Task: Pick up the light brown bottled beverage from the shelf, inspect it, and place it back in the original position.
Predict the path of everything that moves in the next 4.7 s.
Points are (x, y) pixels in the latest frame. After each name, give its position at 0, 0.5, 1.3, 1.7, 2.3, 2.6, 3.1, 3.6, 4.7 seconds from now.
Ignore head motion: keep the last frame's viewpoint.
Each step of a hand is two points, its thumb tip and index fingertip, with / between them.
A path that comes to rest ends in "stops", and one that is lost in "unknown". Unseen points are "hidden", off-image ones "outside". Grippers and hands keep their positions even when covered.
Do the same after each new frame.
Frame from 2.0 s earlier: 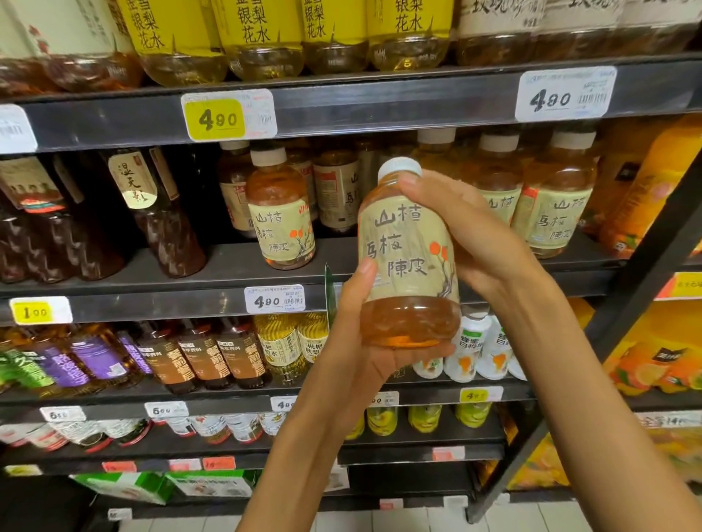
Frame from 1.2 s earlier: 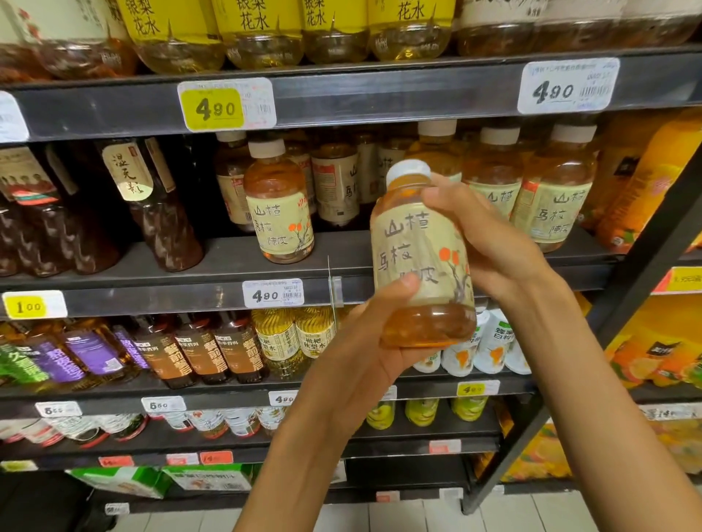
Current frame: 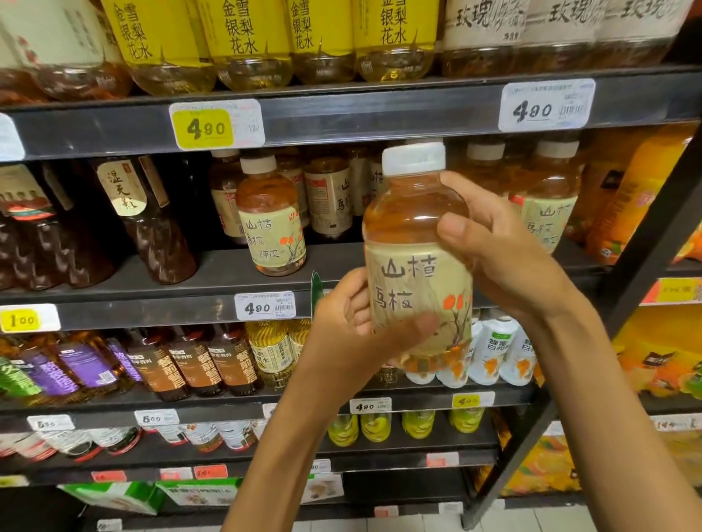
light brown drink bottle with white cap: (419, 261) (410, 265) (395, 239) (394, 240) (413, 253) (404, 235) (396, 233) (359, 233) (342, 211)
left hand: (434, 343)/(415, 274) (415, 260)/(429, 276) (419, 289)/(396, 253) (426, 301)/(365, 233) (432, 309)/(407, 269) (365, 256)/(388, 244) (400, 265)/(359, 234) (369, 262)/(324, 238) (363, 258)/(312, 227)
right hand: (415, 227)/(393, 185) (404, 188)/(381, 211) (397, 187)/(377, 165) (384, 230)/(382, 157) (410, 160)/(381, 173) (415, 143)/(392, 147) (392, 153)/(388, 158) (350, 174)/(351, 170) (338, 178)/(354, 179)

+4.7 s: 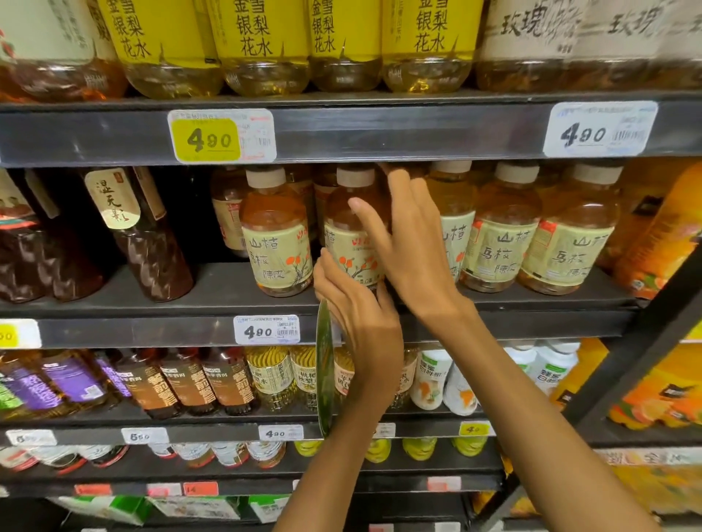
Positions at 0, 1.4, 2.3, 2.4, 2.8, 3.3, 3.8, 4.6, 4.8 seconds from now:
light brown drink bottle with white cap: (450, 222) (461, 308) (558, 333) (562, 333) (575, 330) (552, 327) (519, 328) (496, 328) (499, 316)
left hand: (376, 282)/(322, 248) (491, 373)/(435, 300) (493, 308)/(547, 310) (498, 309)/(545, 310) (572, 322)/(572, 316) (492, 294)/(537, 310) (476, 304)/(540, 319) (518, 347)/(523, 328) (520, 364)/(488, 332)
right hand: (355, 198)/(372, 199) (462, 213)/(454, 205) (564, 199)/(508, 222) (563, 197)/(517, 227) (553, 191)/(526, 217) (536, 183)/(515, 213) (489, 216)/(467, 232) (454, 227)/(449, 237) (474, 201)/(470, 226)

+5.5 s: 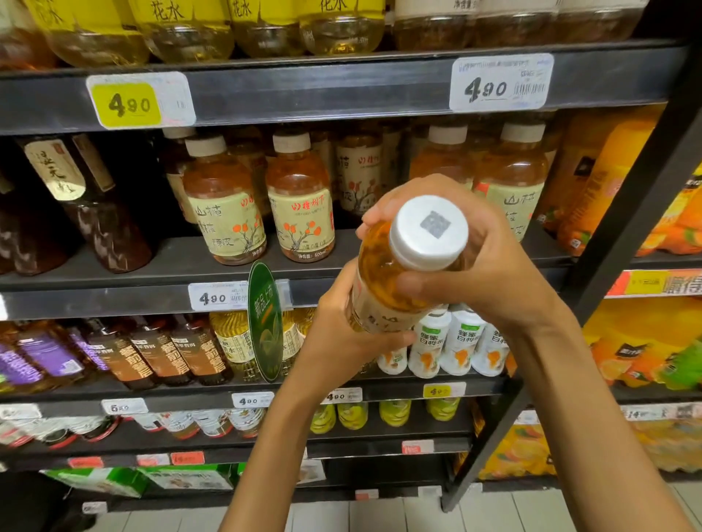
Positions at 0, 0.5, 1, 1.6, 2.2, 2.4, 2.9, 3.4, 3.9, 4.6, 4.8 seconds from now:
light brown drink bottle with white cap: (400, 269) (421, 281) (400, 282) (411, 273) (405, 272) (396, 277) (398, 259) (403, 275) (389, 254) (400, 264) (400, 250)
left hand: (410, 341)/(391, 268) (426, 374)/(418, 299) (369, 281)/(415, 281) (392, 281)/(420, 274) (368, 270)/(410, 265) (348, 271)/(403, 263) (364, 276)/(395, 267) (359, 282)/(431, 290) (406, 327)/(381, 275) (412, 316)/(368, 238) (417, 320)/(381, 246)
right hand: (390, 272)/(380, 210) (432, 189)/(374, 182) (424, 163)/(382, 183) (423, 149)/(390, 170) (410, 155)/(380, 187) (411, 158)/(369, 187) (403, 152)/(383, 183) (425, 141)/(366, 168) (412, 137)/(370, 150) (395, 249)/(400, 210) (415, 199)/(391, 166)

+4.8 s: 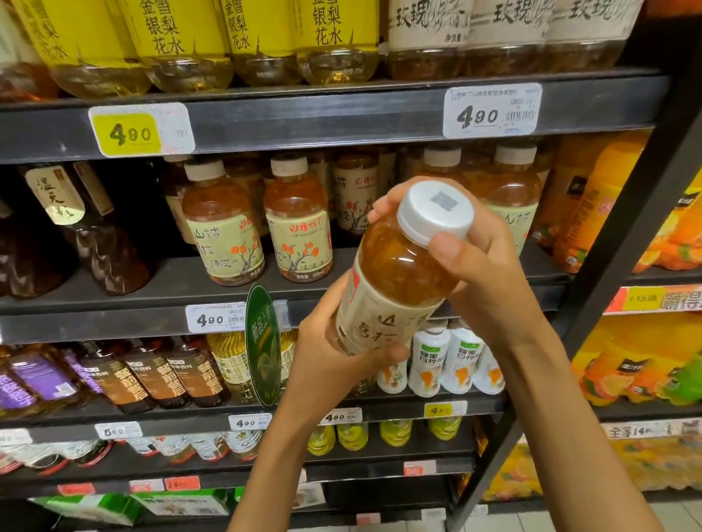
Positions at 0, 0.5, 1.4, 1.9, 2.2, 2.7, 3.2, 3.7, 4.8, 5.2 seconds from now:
light brown drink bottle with white cap: (397, 274) (393, 277) (391, 285) (394, 290) (386, 287) (400, 280) (397, 287) (395, 287) (388, 256) (373, 230)
left hand: (415, 344)/(378, 268) (391, 307)/(394, 283) (353, 284)/(398, 272) (351, 291)/(399, 286) (359, 286)/(404, 287) (398, 294)/(405, 282) (362, 280)/(433, 298) (368, 285)/(412, 282) (408, 299)/(389, 267) (385, 288)/(342, 250)
right hand: (410, 228)/(387, 193) (404, 185)/(376, 187) (408, 163)/(366, 189) (396, 170)/(374, 193) (393, 171)/(365, 193) (396, 162)/(384, 184) (401, 174)/(367, 198) (394, 194)/(380, 211) (384, 200)/(376, 176) (365, 179)/(367, 163)

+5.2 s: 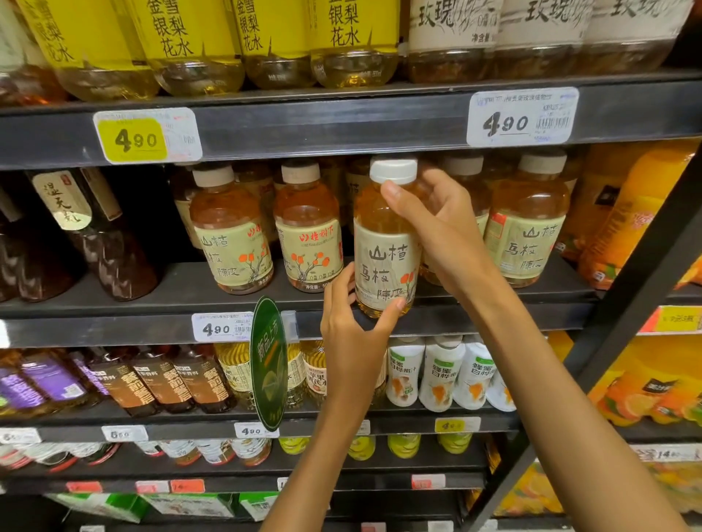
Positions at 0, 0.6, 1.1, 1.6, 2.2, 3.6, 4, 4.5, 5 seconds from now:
light brown drink bottle with white cap: (387, 241) (381, 233) (376, 222) stops
light brown drink bottle with white cap: (461, 203) (461, 203) (461, 203) (461, 203) (470, 221) (564, 344) (524, 351) (496, 360) (500, 363)
left hand: (398, 302)/(354, 261) (400, 285)/(349, 259) (386, 284)/(342, 252) (383, 281)/(346, 251) (452, 285)/(421, 243) (487, 317)/(503, 311) (450, 302)/(476, 328) (429, 318)/(483, 343) (444, 323)/(497, 341)
right hand: (381, 189)/(383, 172) (381, 191)/(408, 187) (372, 205)/(400, 210) (380, 204)/(403, 199) (456, 179)/(478, 191) (505, 201)/(467, 223) (483, 219)/(466, 236) (470, 239)/(442, 249) (463, 246)/(443, 264)

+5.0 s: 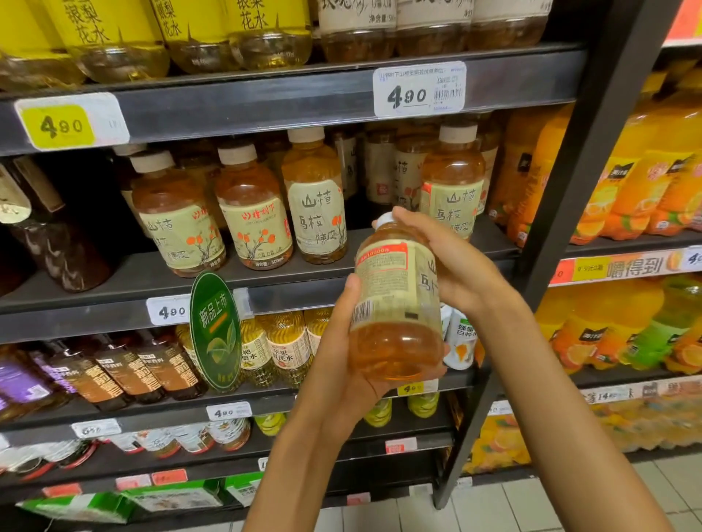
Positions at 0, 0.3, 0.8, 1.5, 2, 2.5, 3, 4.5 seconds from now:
light brown drink bottle with white cap: (396, 298) (401, 298) (395, 260) (393, 247) (406, 256) (410, 264) (392, 269) (401, 241)
left hand: (364, 277)/(418, 292) (367, 276)/(421, 293) (430, 316)/(392, 270) (424, 303)/(370, 232) (437, 318)/(391, 251) (389, 261)/(422, 260) (377, 255)/(410, 259) (422, 304)/(396, 250)
right hand: (386, 212)/(371, 230) (386, 218)/(378, 232) (398, 176)/(388, 153) (383, 218)/(377, 164) (391, 184)/(378, 190) (407, 146)/(370, 178) (387, 168)/(362, 198) (421, 149)/(387, 146)

